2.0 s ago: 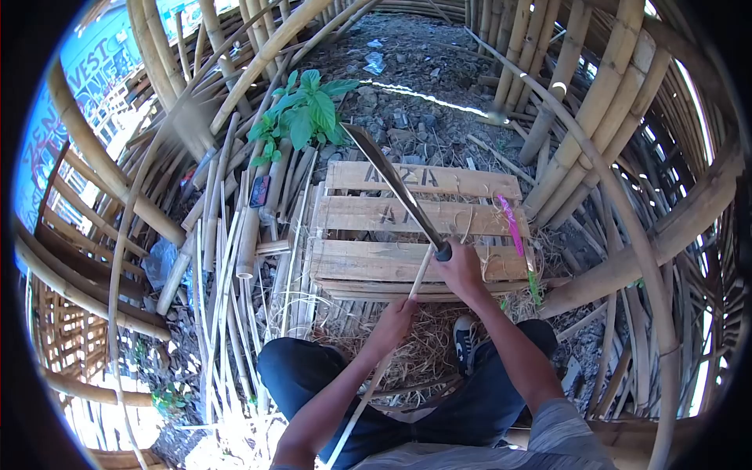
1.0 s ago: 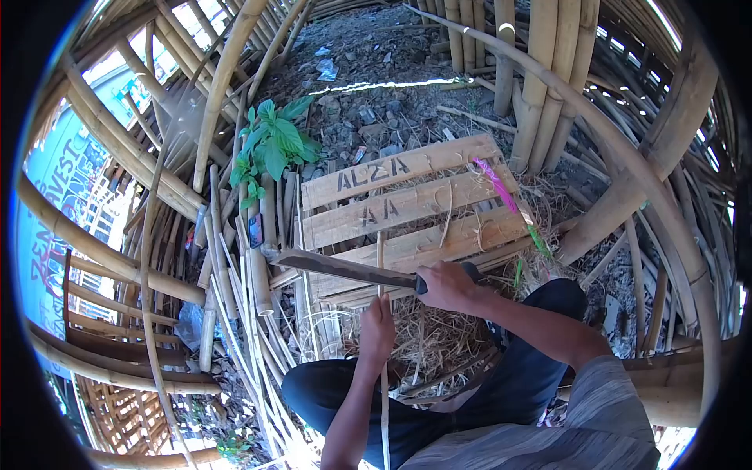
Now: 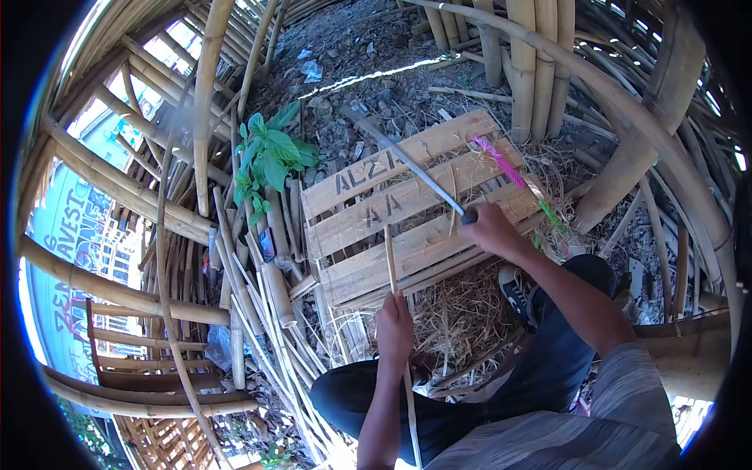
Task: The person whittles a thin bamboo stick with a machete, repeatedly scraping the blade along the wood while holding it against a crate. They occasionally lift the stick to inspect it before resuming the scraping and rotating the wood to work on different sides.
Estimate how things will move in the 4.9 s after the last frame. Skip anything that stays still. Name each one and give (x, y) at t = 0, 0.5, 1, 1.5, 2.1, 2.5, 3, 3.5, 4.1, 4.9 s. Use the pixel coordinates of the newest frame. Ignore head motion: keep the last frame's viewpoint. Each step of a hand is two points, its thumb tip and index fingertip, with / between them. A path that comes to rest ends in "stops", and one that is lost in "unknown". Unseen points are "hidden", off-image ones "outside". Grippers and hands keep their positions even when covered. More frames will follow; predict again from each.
machete with black handle: (421, 174) (388, 256) (442, 152) (380, 255) (391, 231) (393, 232) (414, 150) (383, 265) (434, 151) (436, 154)
right hand: (465, 228)/(471, 230) (446, 271)/(446, 262) (472, 208)/(481, 212) (445, 261)/(445, 251) (451, 249)/(455, 241) (450, 254)/(454, 245) (465, 212)/(469, 214) (449, 268)/(449, 259) (471, 199)/(479, 201) (469, 210)/(477, 215)

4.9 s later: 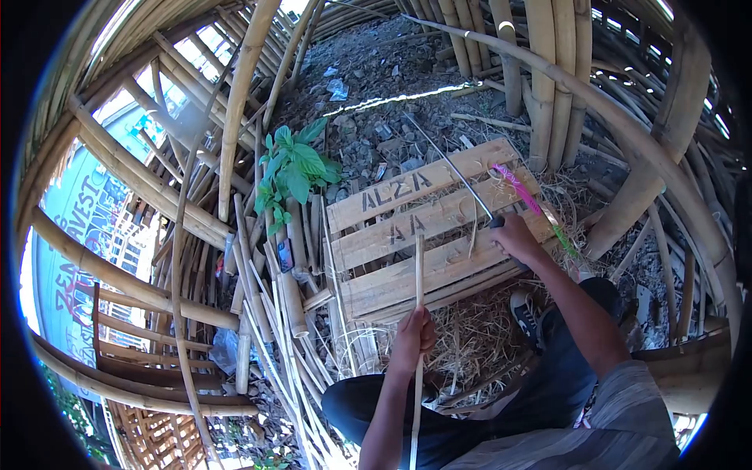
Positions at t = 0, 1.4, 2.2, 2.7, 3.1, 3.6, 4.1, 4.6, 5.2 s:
machete with black handle: (462, 179) (472, 176) (426, 182) (438, 166) (427, 168) (411, 185) (419, 161) (475, 154) (449, 178)
thin bamboo stick: (419, 369) (444, 392) (451, 358) (470, 316) (459, 317) (451, 330) (441, 333) (424, 337) (424, 332)
left hand: (418, 305)/(423, 325) (450, 336)/(448, 358) (448, 306)/(455, 323) (460, 260)/(475, 265) (454, 260)/(466, 265) (458, 267)/(456, 275) (452, 255)/(453, 266) (421, 269)/(432, 276) (416, 259)/(429, 265)
right hand: (490, 233)/(497, 238) (500, 213)/(507, 214) (461, 259)/(463, 254) (484, 239)/(493, 237) (476, 232)/(485, 232) (464, 238)/(471, 231) (458, 221)/(465, 215) (494, 210)/(500, 209) (469, 229)/(480, 225)

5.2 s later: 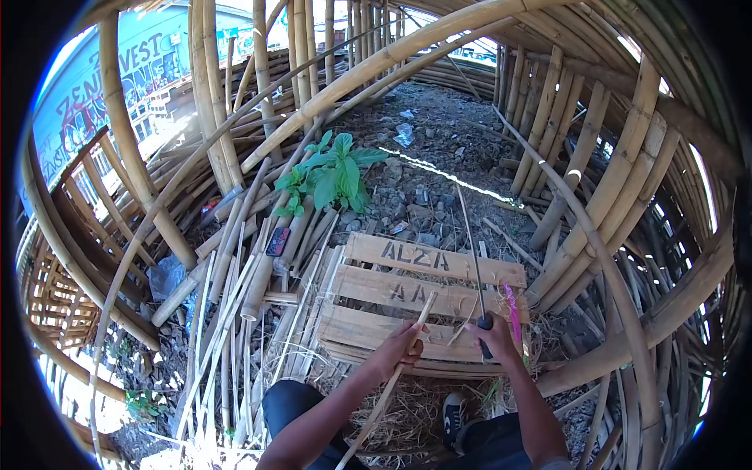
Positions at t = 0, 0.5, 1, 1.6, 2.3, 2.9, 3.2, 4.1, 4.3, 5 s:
machete with black handle: (477, 276) (412, 318) (455, 281) (399, 311) (401, 304) (521, 271) (408, 300) (407, 305) (409, 313) (487, 266)
thin bamboo stick: (389, 385) (391, 386) (385, 392) (370, 401) (377, 410) (369, 400) (381, 400) (386, 402) stops
left hand: (418, 324)/(425, 334) (417, 330)/(421, 343) (412, 335)/(411, 350) (407, 337)/(402, 351) (413, 340)/(405, 347) (402, 334)/(400, 347) (418, 338)/(414, 351) (413, 348)/(408, 359) (415, 352)/(411, 364) (414, 350)/(411, 364)
right hand: (469, 324)/(478, 325) (447, 356)/(456, 350) (475, 327)/(483, 330) (440, 347)/(444, 344) (442, 344)/(448, 341) (512, 314)/(515, 320) (457, 343)/(463, 340) (444, 346)/(449, 344) (448, 345)/(452, 341) (485, 313)/(489, 320)

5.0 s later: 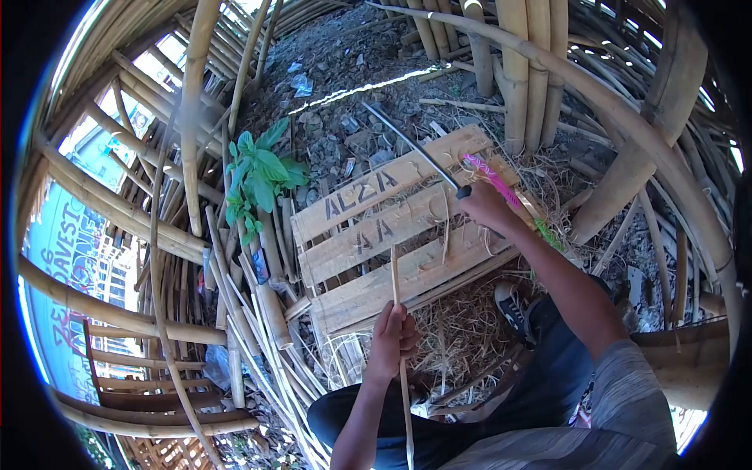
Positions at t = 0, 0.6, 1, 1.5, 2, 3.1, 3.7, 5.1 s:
machete with black handle: (425, 156) (363, 246) (400, 169) (358, 257) (364, 260) (393, 197) (358, 252) (396, 171)
thin bamboo stick: (403, 371) (403, 373) (389, 363) (399, 365) (403, 364) (412, 379) (397, 366) (402, 353)
left hand: (395, 305)/(402, 320) (393, 307)/(401, 323) (367, 295)/(381, 310) (387, 294)/(397, 305) (390, 293)/(397, 307) (404, 312)/(411, 327) (387, 291)/(394, 307) (393, 281)/(406, 299)
right hand: (458, 206)/(468, 210) (425, 262)/(431, 256) (459, 223)/(470, 222) (431, 266)/(433, 254) (427, 274)/(429, 266) (434, 229)/(443, 229) (429, 261)/(431, 253) (454, 247)/(467, 244)

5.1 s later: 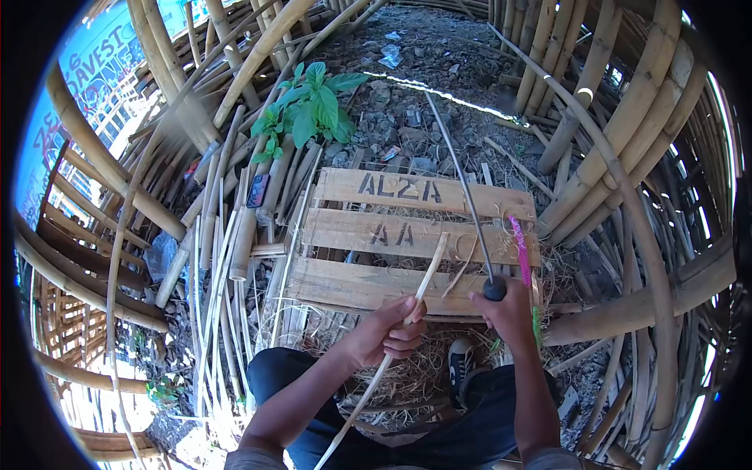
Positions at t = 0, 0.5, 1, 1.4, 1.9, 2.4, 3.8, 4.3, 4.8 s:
machete with black handle: (466, 197) (401, 221) (415, 215) (494, 220) (560, 252) (561, 249) (521, 225) (510, 234) (465, 271)
thin bamboo stick: (383, 367) (380, 372) (372, 374) (368, 368) (348, 373) (244, 272) (290, 218) (283, 211) (248, 227)
left hand: (412, 296)/(414, 320) (408, 302)/(404, 327) (404, 305)/(392, 333) (445, 296)/(428, 308) (416, 438)/(412, 416) (259, 287)/(279, 281) (308, 218)/(317, 213) (293, 213)/(297, 201) (224, 215)/(227, 202)
right hand: (475, 295)/(485, 299) (456, 290)/(467, 287) (453, 303)/(460, 298) (468, 267)/(471, 268) (532, 262)/(531, 259) (527, 268)/(527, 268) (496, 270)/(512, 265) (493, 277)/(504, 278) (457, 304)/(477, 305)

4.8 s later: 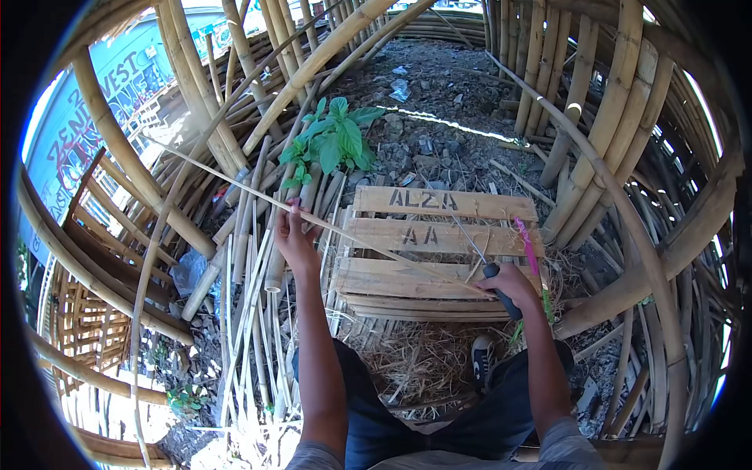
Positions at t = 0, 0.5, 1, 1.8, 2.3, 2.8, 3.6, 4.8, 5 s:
machete with black handle: (482, 256) (492, 228) (504, 225) (522, 216) (515, 223) (513, 209) (479, 197) (454, 220) (428, 232)
thin bamboo stick: (311, 220) (329, 228) (330, 228) (370, 321) (399, 330) (358, 309) (380, 260) (395, 311) (393, 320)
left hand: (293, 208)/(294, 200) (284, 211)/(285, 202) (283, 213)/(285, 203) (265, 338)/(290, 351) (416, 305)/(411, 311) (412, 277)/(397, 284) (389, 249)/(379, 265) (417, 253)/(418, 270) (421, 260)/(415, 270)
right hand: (477, 283)/(494, 284) (490, 272)/(494, 270) (496, 266)/(503, 265) (501, 254)/(502, 254) (497, 262)/(499, 262) (494, 249)/(497, 251) (478, 255)/(489, 253) (470, 271)/(484, 271) (454, 280)/(467, 275)

